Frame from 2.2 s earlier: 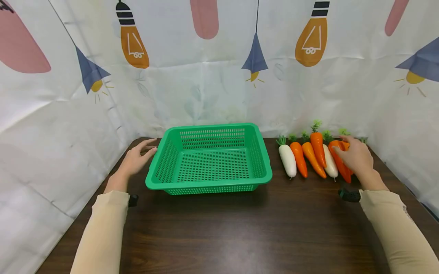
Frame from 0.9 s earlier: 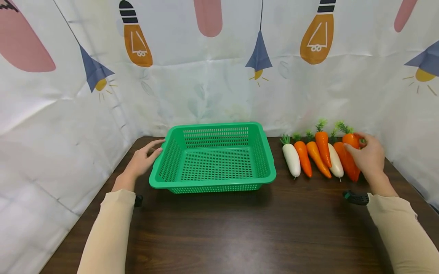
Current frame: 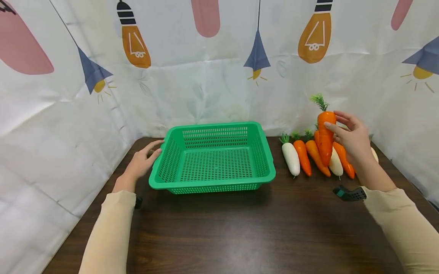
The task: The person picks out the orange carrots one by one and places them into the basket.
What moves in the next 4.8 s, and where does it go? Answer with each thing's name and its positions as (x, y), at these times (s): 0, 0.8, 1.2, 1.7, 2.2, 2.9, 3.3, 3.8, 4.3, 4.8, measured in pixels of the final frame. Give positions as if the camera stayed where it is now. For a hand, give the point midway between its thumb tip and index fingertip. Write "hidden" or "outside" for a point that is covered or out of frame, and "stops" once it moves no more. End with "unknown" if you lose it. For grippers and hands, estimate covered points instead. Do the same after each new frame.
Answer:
orange toy carrot: (327, 138) (282, 139) (261, 135) (238, 134) (232, 138) (234, 157) (235, 161) stops
right hand: (325, 117) (279, 118) (256, 117) (232, 117) (224, 122) (223, 146) (227, 151) (229, 150) (235, 140) (256, 140)

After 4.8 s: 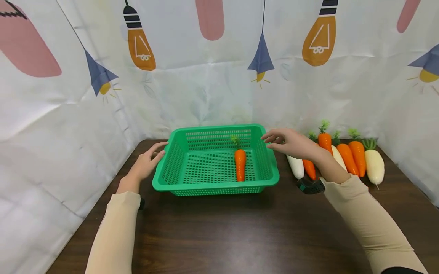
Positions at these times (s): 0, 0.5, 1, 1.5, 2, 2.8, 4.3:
orange toy carrot: (326, 145) (326, 145) (326, 145) (325, 149) (326, 148) (326, 141) (264, 139)
right hand: (260, 143) (303, 138) (325, 140) (322, 144) (325, 141) (326, 134) (255, 138)

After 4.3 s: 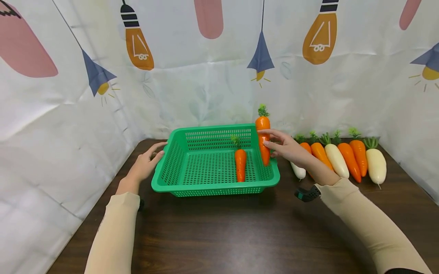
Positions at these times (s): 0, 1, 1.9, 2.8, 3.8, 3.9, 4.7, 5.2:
orange toy carrot: (264, 139) (249, 152) (247, 160) (246, 166) stops
orange toy carrot: (305, 148) (305, 148) (305, 148) (305, 148) (305, 148) (305, 148) (305, 148) (311, 159)
right hand: (256, 137) (237, 157) (236, 164) (237, 164) (278, 144) (283, 143) (304, 160) (305, 161)

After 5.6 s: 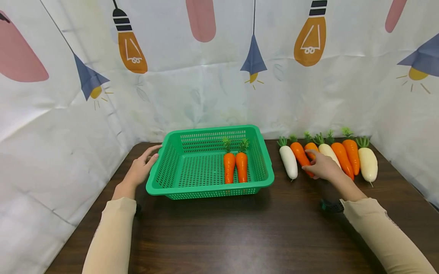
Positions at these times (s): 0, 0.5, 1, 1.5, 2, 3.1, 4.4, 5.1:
orange toy carrot: (302, 159) (305, 151) (298, 140) (264, 134) (234, 133) (211, 156) (212, 166) (213, 167)
right hand: (300, 160) (306, 152) (300, 146) (264, 139) (232, 136) (203, 162) (204, 172) (216, 153)

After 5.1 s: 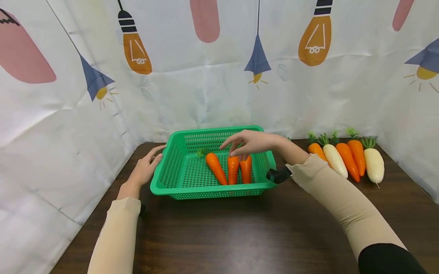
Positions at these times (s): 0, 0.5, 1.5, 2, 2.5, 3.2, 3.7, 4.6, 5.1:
light orange toy carrot: (318, 152) (318, 152) (321, 160) (316, 160) (313, 160) (319, 154) (299, 143) (244, 138) (230, 136)
right hand: (220, 154) (263, 139) (313, 150) (309, 152) (306, 152) (313, 142) (294, 130) (238, 124) (220, 123)

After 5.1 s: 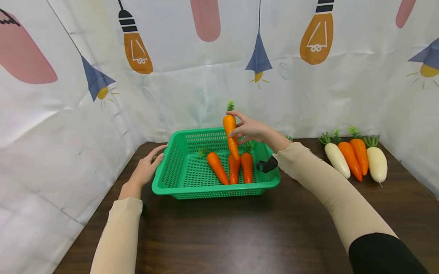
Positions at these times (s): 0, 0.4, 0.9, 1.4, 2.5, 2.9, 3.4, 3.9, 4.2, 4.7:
light orange toy carrot: (231, 135) (224, 142) (222, 151) (219, 164) stops
right hand: (221, 123) (214, 132) (210, 142) (213, 152) (224, 135) (255, 127) (308, 130) (338, 140) (340, 144) (340, 148)

